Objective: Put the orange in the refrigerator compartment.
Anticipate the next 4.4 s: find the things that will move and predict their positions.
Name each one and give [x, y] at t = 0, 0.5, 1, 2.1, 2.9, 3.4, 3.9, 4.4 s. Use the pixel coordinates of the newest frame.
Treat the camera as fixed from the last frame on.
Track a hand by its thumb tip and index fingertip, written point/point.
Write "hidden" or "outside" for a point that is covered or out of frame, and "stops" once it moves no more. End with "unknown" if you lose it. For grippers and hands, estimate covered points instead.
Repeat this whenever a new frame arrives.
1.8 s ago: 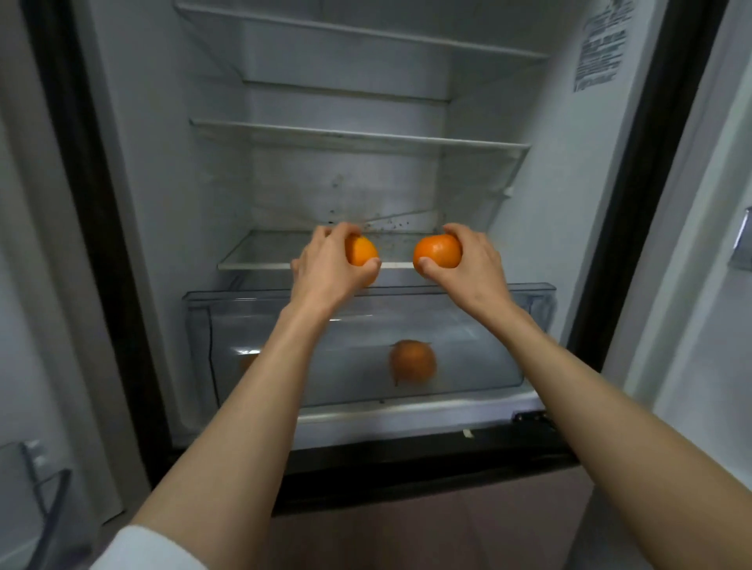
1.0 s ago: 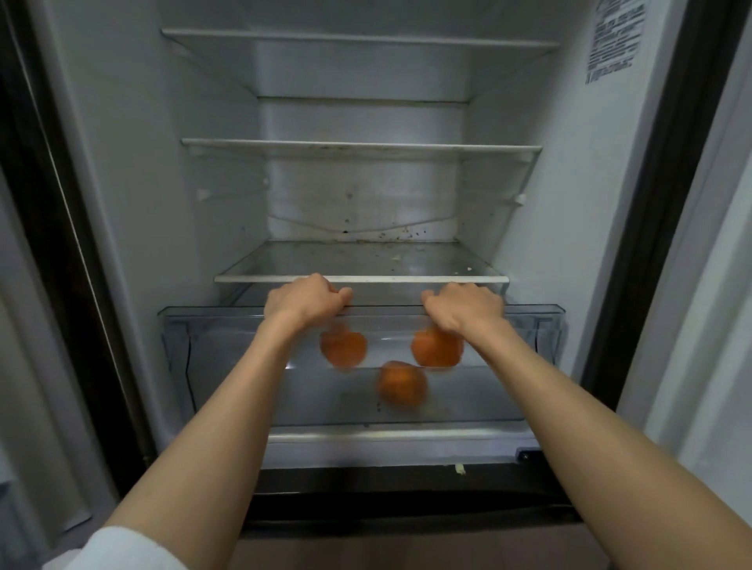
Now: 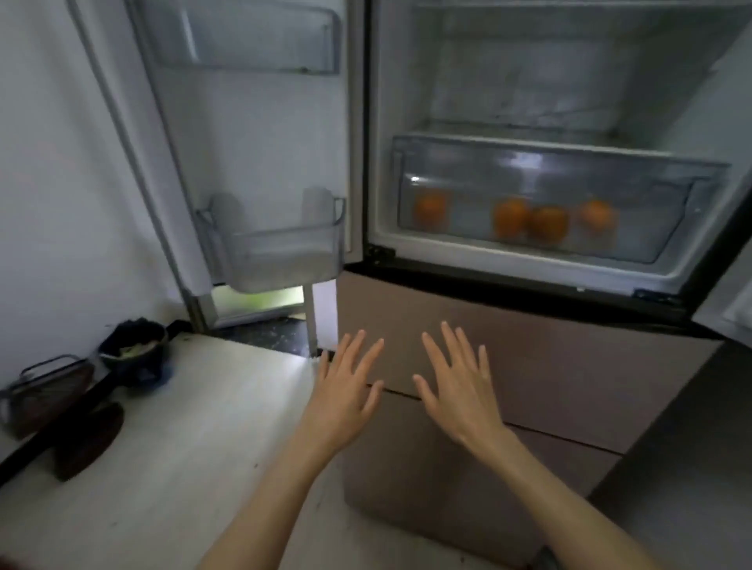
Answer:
left hand: [381, 382]/[380, 339] outside outside outside outside outside outside outside
right hand: [414, 373]/[423, 328] outside/[78, 508] outside outside outside outside outside outside

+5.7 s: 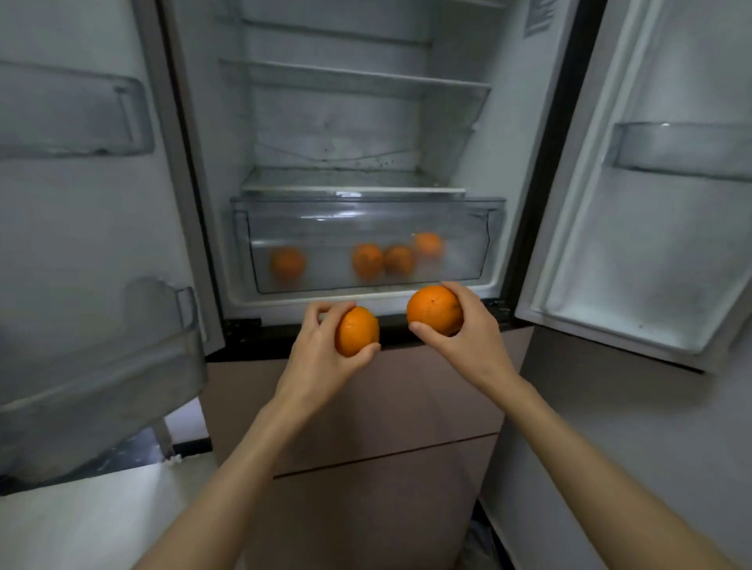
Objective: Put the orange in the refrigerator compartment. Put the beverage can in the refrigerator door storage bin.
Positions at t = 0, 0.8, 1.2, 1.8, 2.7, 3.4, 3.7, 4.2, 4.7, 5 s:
orange: [356, 331] [348, 166] [338, 197] [354, 237] [354, 237] [354, 237] [354, 237] [354, 237] hidden hidden
orange: [435, 310] [419, 177] [423, 219] hidden hidden hidden [435, 237] [435, 237] hidden hidden
clear plastic crisper drawer: [369, 243] [369, 243] [369, 243] [374, 249] [366, 231] [364, 224] [377, 228] [377, 228] hidden hidden
left hand: [378, 345]/[355, 298] [359, 176]/[339, 147] [343, 190]/[331, 187] [343, 212]/[342, 197] [350, 212]/[337, 193] [344, 215]/[338, 183] [356, 249]/[343, 224] [329, 471]/[278, 429] unknown
right hand: [411, 324]/[438, 278] [412, 178]/[423, 155] [415, 192]/[425, 200] [414, 213]/[414, 197] [396, 214]/[398, 190] [389, 211]/[394, 179] [380, 246]/[382, 214] [365, 434]/[339, 378] unknown

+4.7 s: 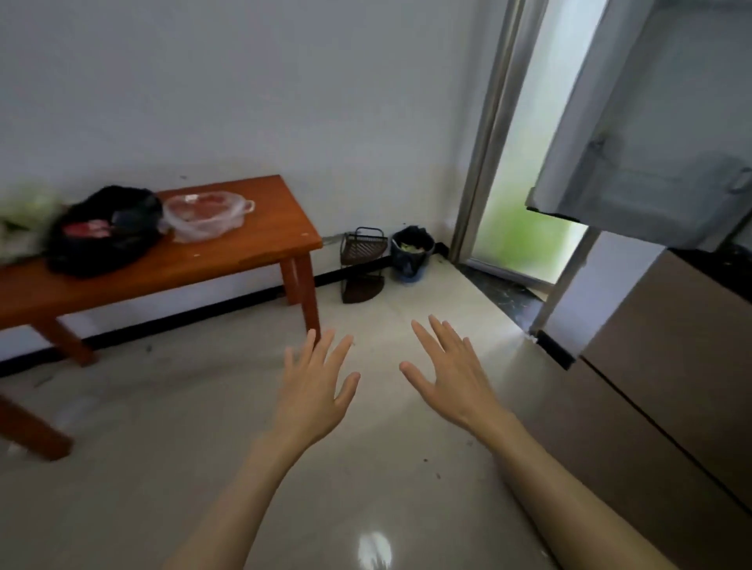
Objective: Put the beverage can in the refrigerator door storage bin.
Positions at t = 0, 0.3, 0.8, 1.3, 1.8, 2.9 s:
red cola can: hidden hidden hidden [116, 232] [116, 232] [129, 243]
left hand: [358, 366]/[349, 325] [182, 340]/[174, 302] [107, 296]/[97, 272] [76, 235]/[66, 222] [68, 219]/[67, 209] [103, 250]/[109, 233]
right hand: [401, 359]/[415, 316] [230, 318]/[246, 274] [151, 271]/[162, 240] [116, 218]/[121, 197] [96, 207]/[103, 191] [118, 237]/[138, 245]

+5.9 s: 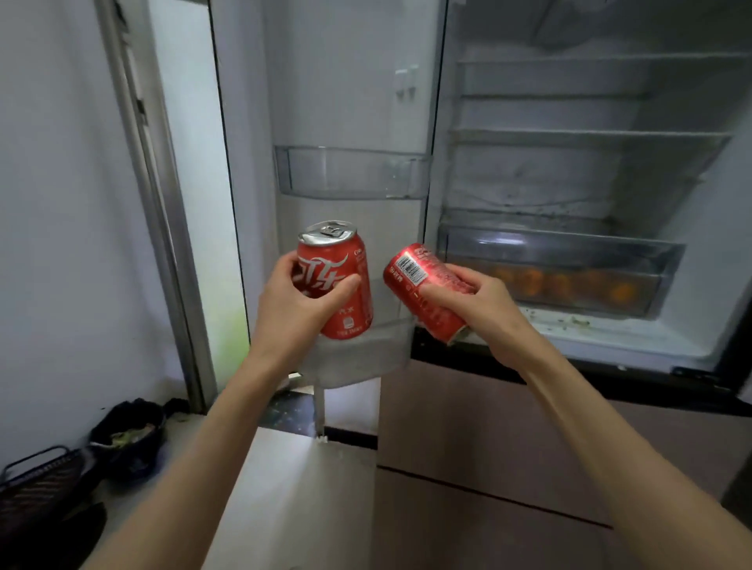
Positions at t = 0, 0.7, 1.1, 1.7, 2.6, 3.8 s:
red cola can: [335, 282] [341, 305] [340, 321] stops
red cola can: [430, 293] [392, 299] [387, 317] stops
left hand: [355, 278]/[320, 249] [368, 301]/[330, 270] [376, 318]/[337, 291] [371, 307]/[336, 280] [158, 423]/[145, 347] unknown
right hand: [419, 288]/[435, 263] [373, 293]/[383, 256] [365, 312]/[369, 272] [377, 297]/[375, 271] [210, 403]/[222, 323] unknown

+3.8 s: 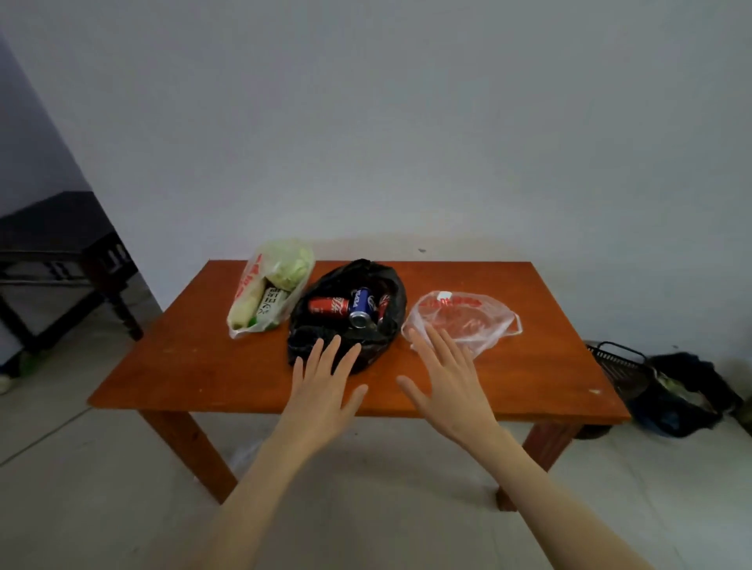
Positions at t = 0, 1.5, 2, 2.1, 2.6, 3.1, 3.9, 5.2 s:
red cola can: [329, 307] [330, 292] [343, 263] [357, 263] [533, 416] hidden hidden hidden
blue Pepsi can: [362, 306] [357, 297] [377, 273] [392, 273] [640, 547] hidden hidden hidden
left hand: [364, 380]/[355, 335] [334, 313]/[345, 292] [357, 276]/[354, 257] [372, 277]/[370, 257] [569, 446]/[586, 380] unknown
right hand: [397, 372]/[410, 324] [353, 302]/[376, 301] [374, 282]/[388, 278] [393, 286]/[403, 277] [629, 548]/[693, 560] unknown

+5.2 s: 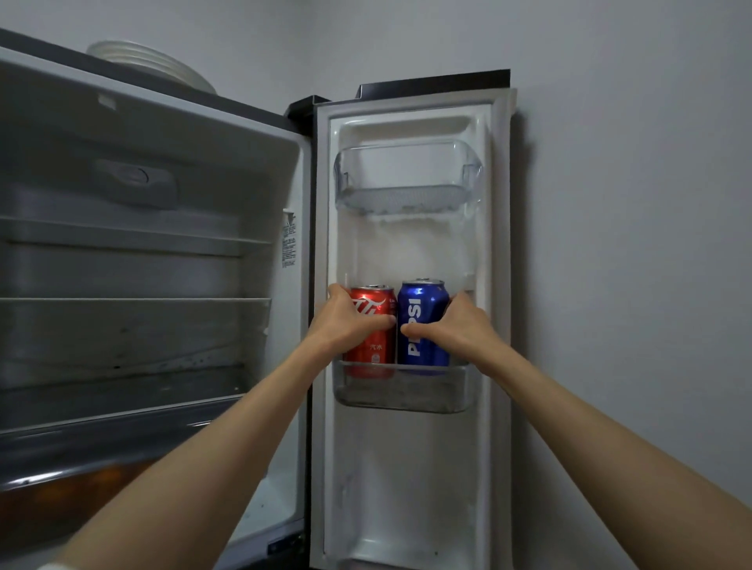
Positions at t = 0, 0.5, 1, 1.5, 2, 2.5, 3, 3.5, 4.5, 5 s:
red cola can: [370, 330] [371, 339] [378, 342] [377, 338] [385, 336] [360, 351] hidden hidden hidden hidden
blue Pepsi can: [424, 326] [429, 343] [433, 345] [437, 346] [441, 347] [425, 364] hidden hidden hidden hidden
left hand: [395, 317]/[354, 291] [397, 327]/[365, 299] [401, 336]/[375, 312] [392, 319]/[356, 302] [382, 329]/[365, 320] [123, 466]/[121, 370] unknown
right hand: [398, 327]/[428, 307] [410, 346]/[439, 310] [420, 336]/[441, 310] [434, 353]/[444, 322] [427, 357]/[438, 326] [178, 481]/[210, 371] unknown

